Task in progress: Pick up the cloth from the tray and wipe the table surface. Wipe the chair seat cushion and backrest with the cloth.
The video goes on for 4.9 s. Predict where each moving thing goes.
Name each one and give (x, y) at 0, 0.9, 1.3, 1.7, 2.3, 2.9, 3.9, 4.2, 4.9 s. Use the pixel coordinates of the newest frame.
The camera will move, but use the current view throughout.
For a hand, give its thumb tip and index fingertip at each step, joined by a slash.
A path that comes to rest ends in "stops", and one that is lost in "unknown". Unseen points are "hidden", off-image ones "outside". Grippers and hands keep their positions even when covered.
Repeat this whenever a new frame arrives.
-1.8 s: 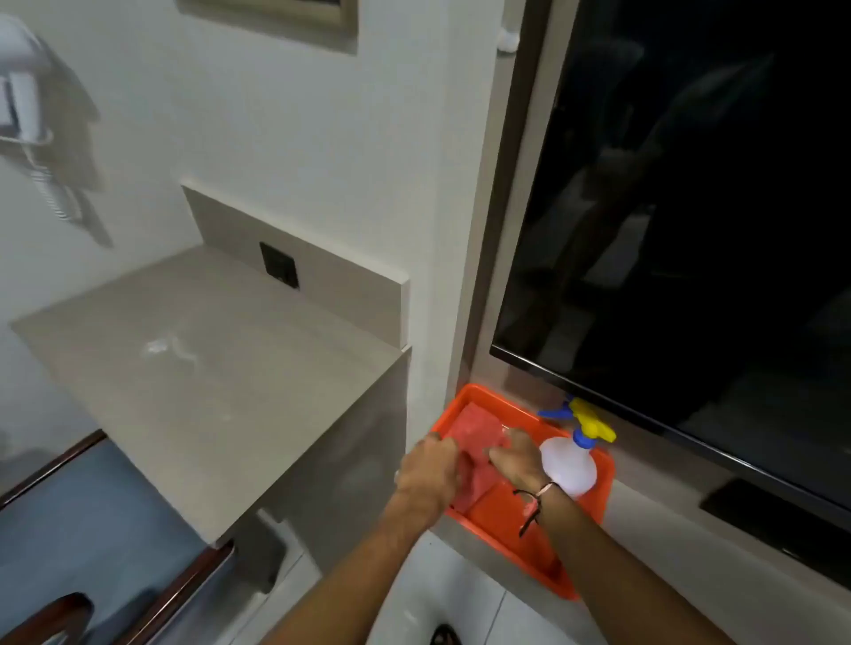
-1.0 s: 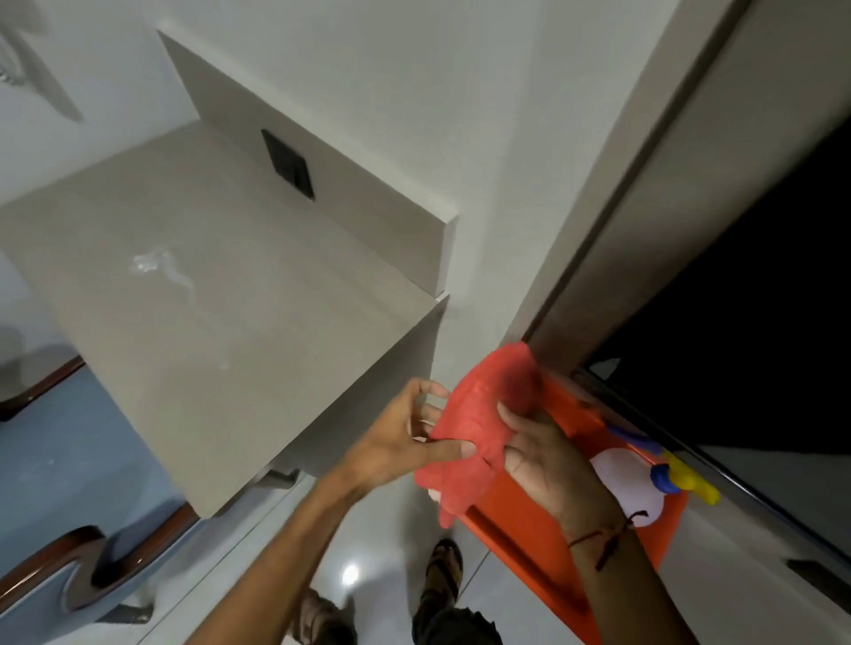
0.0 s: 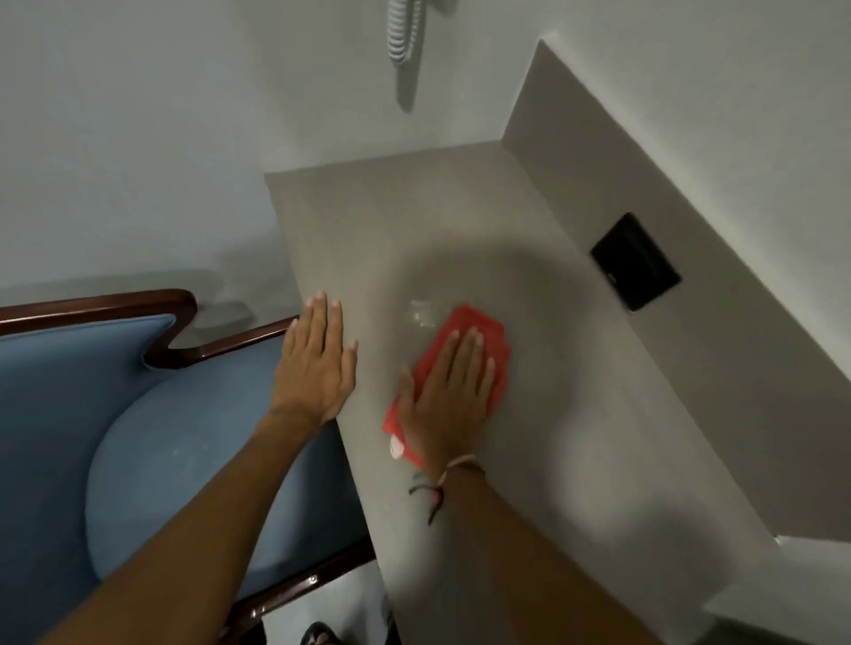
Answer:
red cloth: (448, 379) (370, 327) (417, 318) (245, 436) (228, 454) (186, 405) (130, 462) (131, 537) (151, 436)
left hand: (350, 345)/(330, 310) (332, 361)/(314, 322) (310, 378)/(286, 337) (114, 472)/(83, 444) (240, 432)/(213, 411) (197, 392)/(202, 367) (134, 446)/(108, 428) (121, 516)/(77, 516) (127, 420)/(120, 414)
right hand: (404, 372)/(454, 345) (372, 352)/(365, 309) (393, 344)/(392, 296) (241, 431)/(237, 395) (256, 392)/(263, 362) stops

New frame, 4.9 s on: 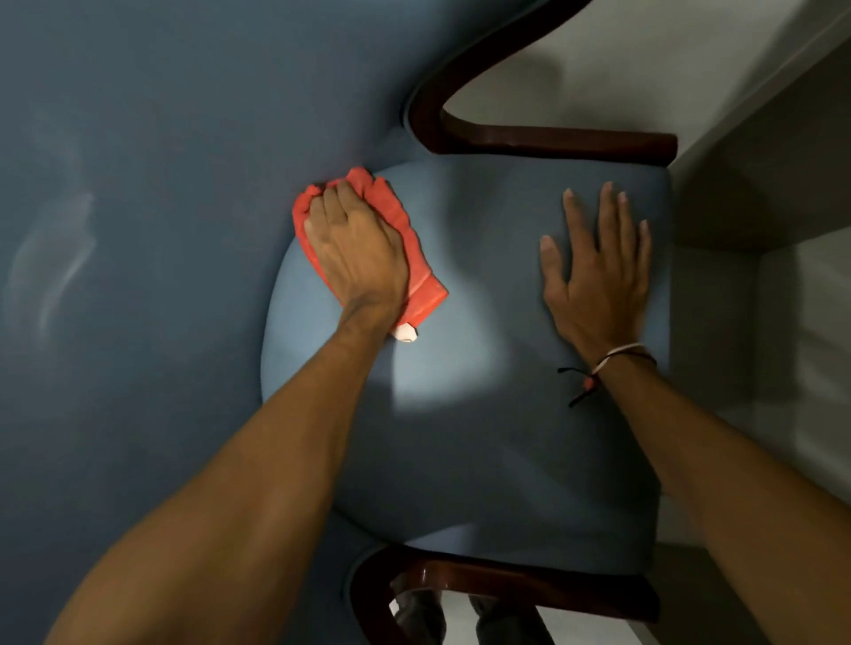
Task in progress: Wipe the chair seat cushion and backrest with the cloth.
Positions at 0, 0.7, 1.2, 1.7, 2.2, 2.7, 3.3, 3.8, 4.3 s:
red cloth: (372, 250) (333, 289) (521, 464) (514, 466) (293, 355) (99, 506) (11, 31) (93, 551) (121, 89)
left hand: (352, 207)/(341, 192) (343, 266)/(316, 218) (553, 500)/(583, 458) outside outside outside outside outside outside
right hand: (554, 241)/(584, 194) (545, 247)/(579, 196) (547, 242)/(576, 197) (447, 431)/(556, 418) (288, 287)/(300, 223) (84, 468)/(125, 381) outside/(122, 30) (51, 483)/(129, 401) (91, 30)/(211, 56)

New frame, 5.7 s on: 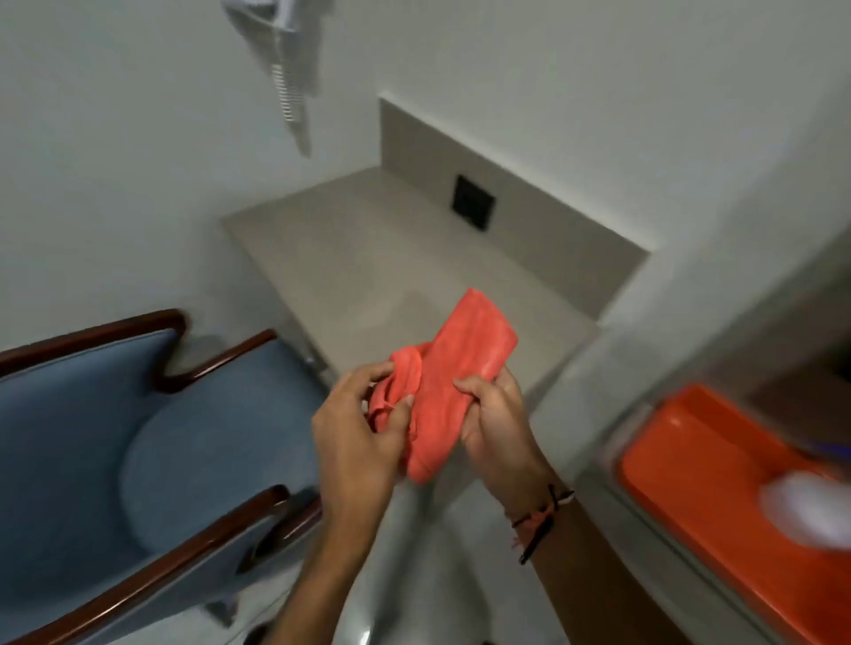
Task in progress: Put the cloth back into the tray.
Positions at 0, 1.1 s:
red cloth: (443, 383) (712, 464)
left hand: (409, 409)/(401, 375) (712, 455)/(693, 422)

